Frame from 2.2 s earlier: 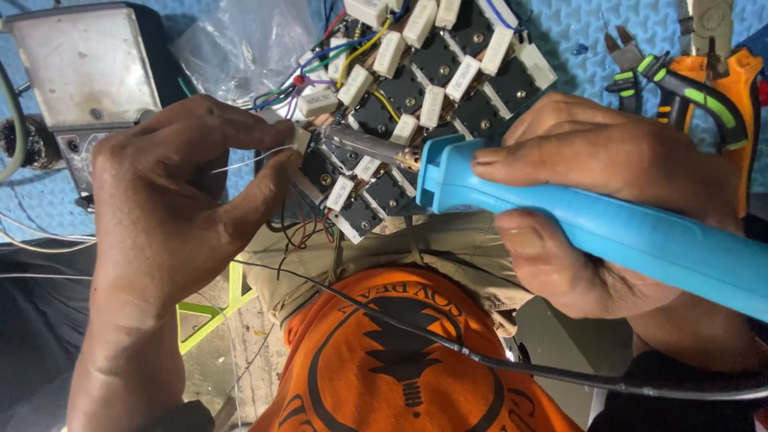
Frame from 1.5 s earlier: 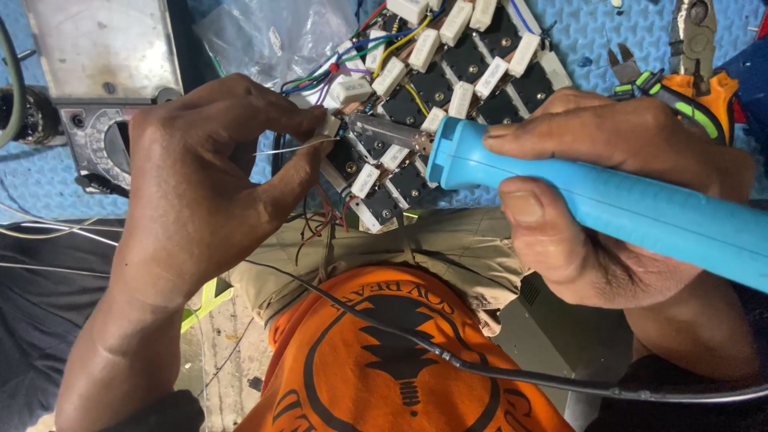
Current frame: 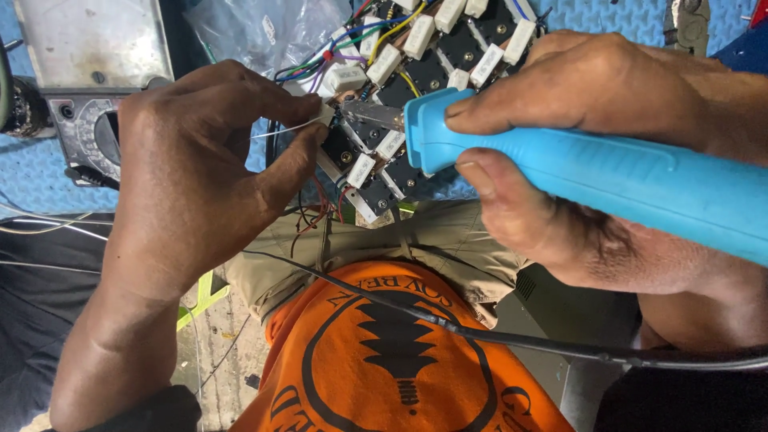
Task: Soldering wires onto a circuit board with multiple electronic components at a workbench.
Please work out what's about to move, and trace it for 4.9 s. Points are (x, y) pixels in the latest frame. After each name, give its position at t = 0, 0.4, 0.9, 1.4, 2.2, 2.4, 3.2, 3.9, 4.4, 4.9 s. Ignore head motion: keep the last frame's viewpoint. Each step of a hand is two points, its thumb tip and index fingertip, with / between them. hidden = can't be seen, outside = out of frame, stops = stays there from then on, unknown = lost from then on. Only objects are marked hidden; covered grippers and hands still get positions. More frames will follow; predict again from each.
blue-handled soldering iron: (504, 146) (509, 143) (510, 136) (574, 219) (658, 221) (647, 216) (610, 232) (611, 233) (616, 251) (608, 269)
thin silver solder wire: (288, 128) (289, 126) (287, 125) (287, 129) (231, 122) (205, 122) (325, 227) (341, 223) (285, 212) (275, 30)
left hand: (323, 122)/(318, 108) (324, 122)/(320, 108) (322, 122)/(321, 108) (315, 125)/(315, 112) (287, 115)/(279, 104) (266, 116)/(267, 109) (333, 161)/(339, 139) (338, 157)/(348, 128) (322, 165)/(319, 154) (338, 74)/(335, 63)
right hand: (465, 146)/(457, 107) (479, 159)/(464, 123) (475, 153)/(464, 137) (589, 204)/(591, 258) (687, 279)/(688, 246) (667, 272)/(670, 246) (621, 282)/(633, 263) (620, 283)/(633, 266) (625, 303)/(642, 279) (617, 326)/(642, 296)

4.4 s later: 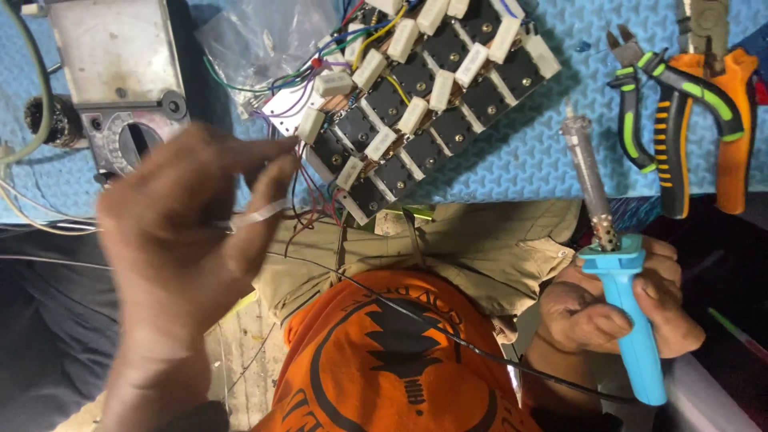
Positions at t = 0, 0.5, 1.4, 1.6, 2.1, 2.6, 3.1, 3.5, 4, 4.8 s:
blue-handled soldering iron: (613, 262) (602, 280) (574, 288) (575, 288) (579, 317) (546, 309) (543, 227) (482, 206) (468, 201) (463, 198)
thin silver solder wire: (258, 215) (254, 44) (296, 83) (297, 84) (294, 87) (301, 69) (302, 70) (311, 72) stops
white ceramic resistor: (332, 84) (341, 83) (352, 88) (351, 87) (350, 94) stops
left hand: (292, 170)/(295, 160) (316, 83)/(313, 73) (336, 99)/(327, 79) (336, 101)/(331, 91) (331, 111)/(330, 98) (333, 109)/(326, 92) (323, 111)/(326, 103) (329, 113)/(320, 108) (328, 113)/(315, 121) (318, 111)/(284, 124)
right hand: (620, 318)/(643, 293) (608, 343)/(639, 311) (568, 347)/(612, 319) (573, 352)/(611, 322) (574, 375)/(620, 361) (546, 381)/(595, 352) (577, 280)/(590, 205) (505, 253)/(541, 189) (488, 242)/(528, 186) (484, 244)/(522, 179)

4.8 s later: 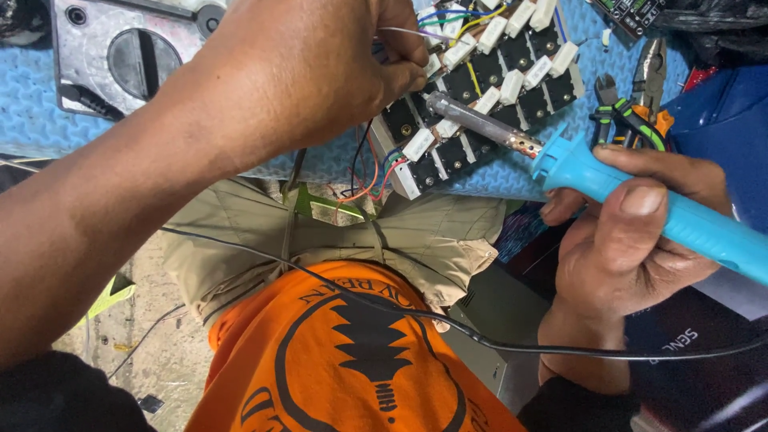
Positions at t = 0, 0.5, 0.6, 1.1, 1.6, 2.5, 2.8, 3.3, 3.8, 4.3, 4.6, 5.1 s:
blue-handled soldering iron: (576, 167) (573, 164) (572, 166) (631, 199) (635, 197) (609, 185) (592, 173) (589, 163) (588, 160) stops
thin silver solder wire: (414, 32) (414, 31) (413, 31) (408, 28) hidden hidden (418, 98) (425, 99) stops
left hand: (392, 73)/(368, 76) (405, 75)/(391, 86) (406, 76)/(397, 83) (408, 75)/(400, 72) (435, 147)/(403, 18) (403, 114)/(378, 123) (409, 112)/(397, 104) (425, 112)/(401, 122) (423, 111)/(405, 118) (428, 106)/(404, 118) stops
right hand: (633, 197)/(615, 159) (631, 195)/(615, 158) (638, 189)/(614, 161) (723, 235)/(694, 203) (706, 243)/(695, 205) (664, 226)/(645, 179) (652, 184)/(615, 163) (647, 175)/(614, 154) (647, 171)/(615, 153) (641, 168)/(614, 155) (640, 166)/(609, 149) (641, 169)/(618, 149)

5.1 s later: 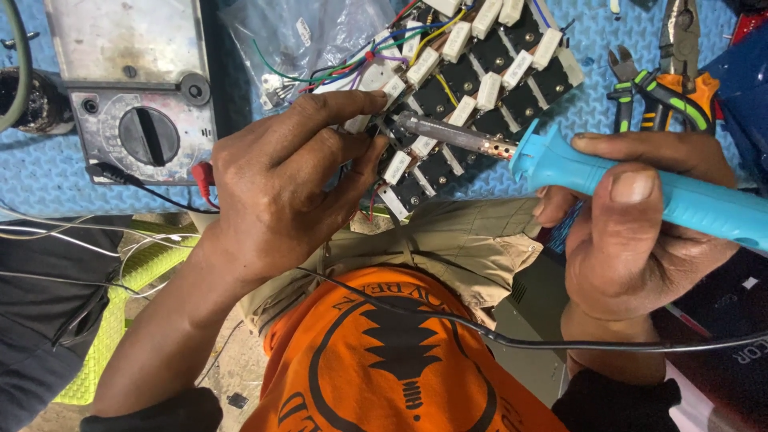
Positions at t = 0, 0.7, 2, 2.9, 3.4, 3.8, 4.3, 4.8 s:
blue-handled soldering iron: (562, 166) (561, 163) (611, 187) (670, 183) (591, 162) (576, 163) (555, 160) (562, 161)
thin silver solder wire: (380, 130) (381, 125) hidden hidden (90, 70) (112, 49) hidden hidden
left hand: (380, 137)/(359, 151) (383, 130)/(360, 148) (383, 133)/(355, 150) (180, 97)/(201, 52) (125, 114)/(124, 66) (145, 110)/(138, 63) (70, 38)/outside outside
right hand: (619, 179)/(607, 150) (617, 177)/(599, 146) (702, 212)/(669, 186) (626, 230)/(667, 220) (539, 201)/(572, 187) (534, 193)/(557, 183) (514, 185)/(540, 185) (515, 203)/(544, 192)

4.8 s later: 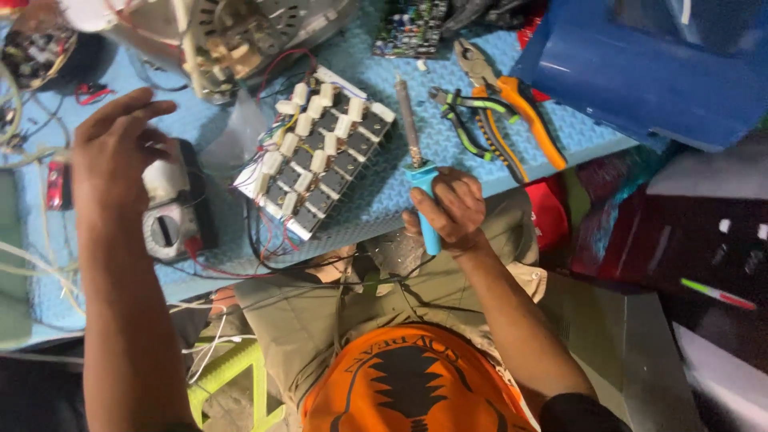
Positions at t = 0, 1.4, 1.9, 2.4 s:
blue-handled soldering iron: (419, 170) (417, 184) (431, 169) (260, 249)
right hand: (404, 213)/(412, 196) (404, 224)/(408, 204) (413, 218)/(425, 196) (274, 314)/(265, 294)

